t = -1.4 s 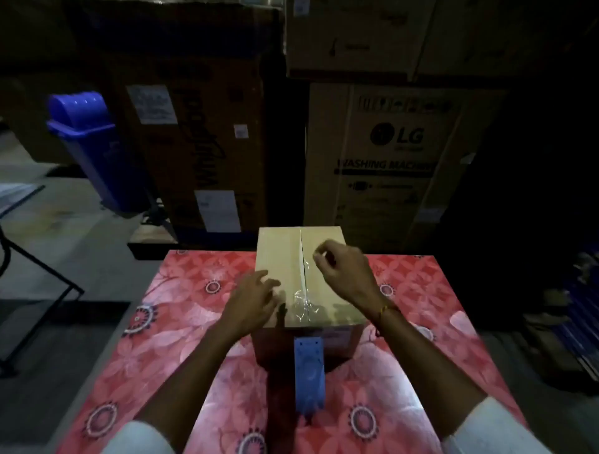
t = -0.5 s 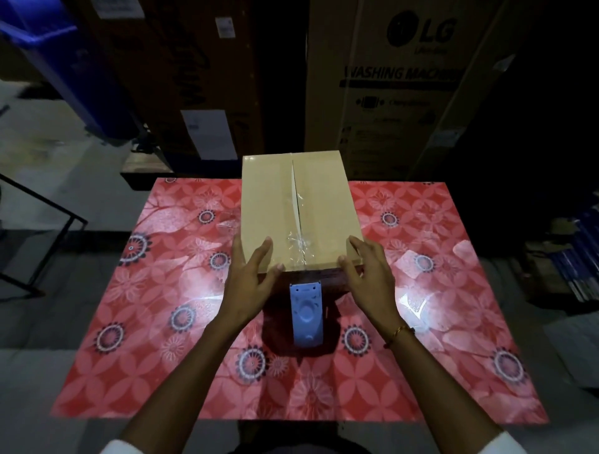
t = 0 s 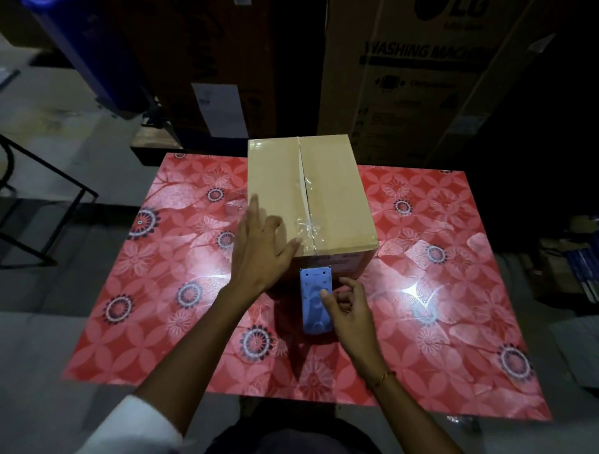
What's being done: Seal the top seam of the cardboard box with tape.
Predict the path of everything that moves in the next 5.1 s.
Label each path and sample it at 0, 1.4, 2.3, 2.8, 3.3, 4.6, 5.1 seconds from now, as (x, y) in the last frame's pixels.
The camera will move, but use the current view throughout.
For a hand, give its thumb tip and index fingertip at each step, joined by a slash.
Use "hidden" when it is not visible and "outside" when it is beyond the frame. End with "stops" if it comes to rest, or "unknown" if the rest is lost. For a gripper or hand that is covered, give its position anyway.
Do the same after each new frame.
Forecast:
blue tape dispenser with clear tape roll: (316, 301) (316, 310) (317, 329) (317, 326) (319, 330) (361, 317) (384, 310)
left hand: (298, 238)/(282, 220) (321, 230)/(323, 203) (322, 231)/(323, 202) (324, 233)/(324, 202) (313, 279)/(325, 219) (285, 261)/(301, 205) (281, 259)/(298, 204)
right hand: (321, 294)/(334, 283) (315, 313)/(326, 291) (317, 328)/(326, 305) (319, 317)/(323, 301) (317, 299)/(319, 322) (360, 295)/(360, 309) (392, 288)/(392, 310)

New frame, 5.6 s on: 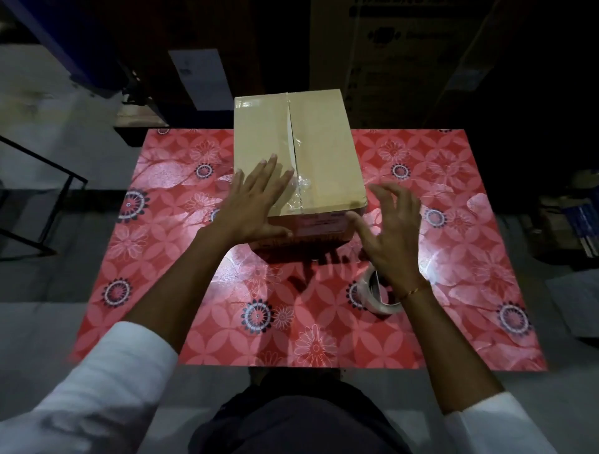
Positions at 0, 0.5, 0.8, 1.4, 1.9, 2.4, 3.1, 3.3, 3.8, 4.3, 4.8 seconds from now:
left hand: (297, 233)/(289, 168) (297, 217)/(288, 171) (293, 224)/(286, 169) (276, 234)/(285, 172) (300, 221)/(288, 171) (282, 236)/(290, 173) (287, 232)/(278, 171) (295, 224)/(279, 169) (289, 223)/(279, 164) (285, 230)/(267, 182) (284, 230)/(268, 182)
right hand: (352, 212)/(370, 190) (305, 212)/(323, 199) (309, 221)/(322, 199) (292, 218)/(317, 194) (315, 227)/(317, 197) (321, 228)/(316, 192) (301, 218)/(317, 197) (310, 214)/(317, 197) (315, 218)/(316, 197) (312, 226)/(316, 197) (305, 225)/(315, 195)

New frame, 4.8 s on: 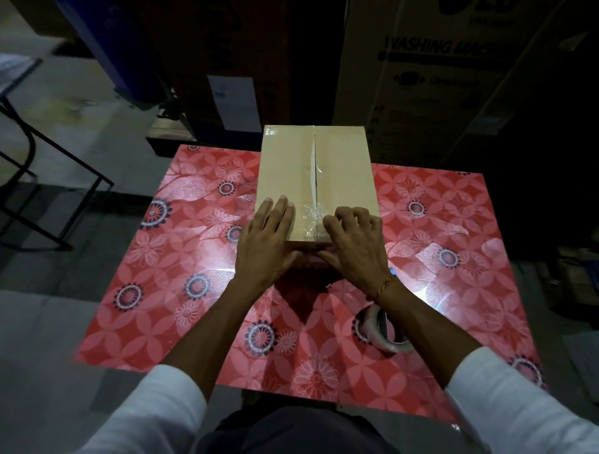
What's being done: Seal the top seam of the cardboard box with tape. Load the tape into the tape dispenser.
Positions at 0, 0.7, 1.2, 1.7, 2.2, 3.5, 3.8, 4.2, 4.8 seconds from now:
blue tape dispenser with clear tape roll: (385, 323) (385, 323) (385, 323) (398, 315) (409, 322) (373, 337) (366, 335) (371, 338) (368, 356)
left hand: (297, 254)/(287, 207) (292, 246)/(285, 208) (341, 266)/(340, 261) (358, 303)/(358, 305) (380, 281)/(378, 264) (351, 293)/(349, 294) (357, 317)/(349, 275) (362, 304)/(358, 295) (373, 340)/(366, 309)
right hand: (318, 251)/(331, 224) (332, 242)/(331, 224) (398, 242)/(394, 235) (391, 305)/(393, 297) (399, 309)/(389, 293) (354, 294)/(356, 292) (356, 291)/(359, 291) (361, 292)/(365, 296) (369, 295)/(370, 299)

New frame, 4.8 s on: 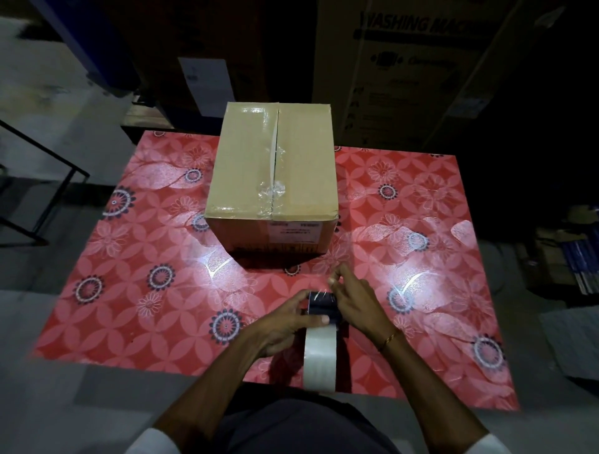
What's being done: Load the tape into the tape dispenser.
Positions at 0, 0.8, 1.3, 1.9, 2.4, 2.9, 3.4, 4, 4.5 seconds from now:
blue tape dispenser with clear tape roll: (321, 341) (323, 332) (326, 329) stops
left hand: (332, 324)/(330, 294) (317, 283)/(316, 287) (316, 281)/(317, 285) (316, 284)/(323, 283) (314, 282)/(313, 281) (312, 281)/(313, 280) (313, 277)/(313, 278) (314, 282)/(315, 279) (317, 282)/(317, 281)
right hand: (332, 280)/(334, 284) (327, 275)/(335, 276) (331, 276)/(330, 280) (333, 276)/(330, 277) (336, 275)/(333, 276) (337, 273)/(329, 269) (338, 280)/(332, 277) (339, 274)/(336, 268) (339, 283)/(336, 282)

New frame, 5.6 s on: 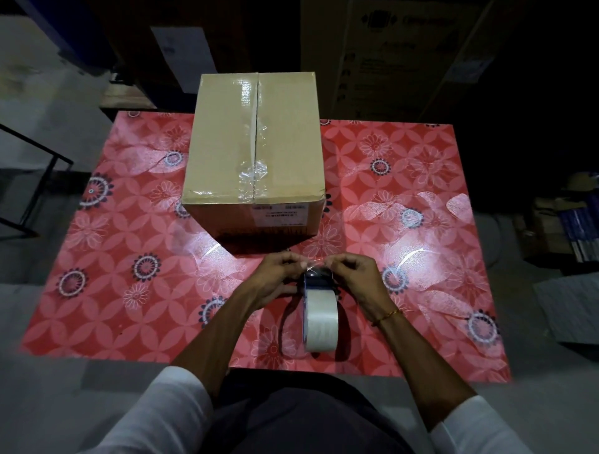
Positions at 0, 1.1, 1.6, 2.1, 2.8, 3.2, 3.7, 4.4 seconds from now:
blue tape dispenser with clear tape roll: (320, 310) (322, 310) (318, 309) (319, 310) (319, 308) (336, 290) (385, 269) (402, 255)
left hand: (306, 268)/(309, 266) (315, 264)/(313, 266) (321, 258)/(317, 267) (309, 277)/(313, 272) (314, 256)/(317, 264) (327, 240)/(331, 247) (363, 227)/(368, 234) (402, 200)/(407, 218)
right hand: (327, 262)/(323, 263) (322, 260)/(323, 256) (327, 252)/(319, 263) (326, 259)/(323, 270) (334, 268)/(323, 278) (356, 267)/(337, 264) (405, 248)/(391, 260) (420, 232)/(409, 244)

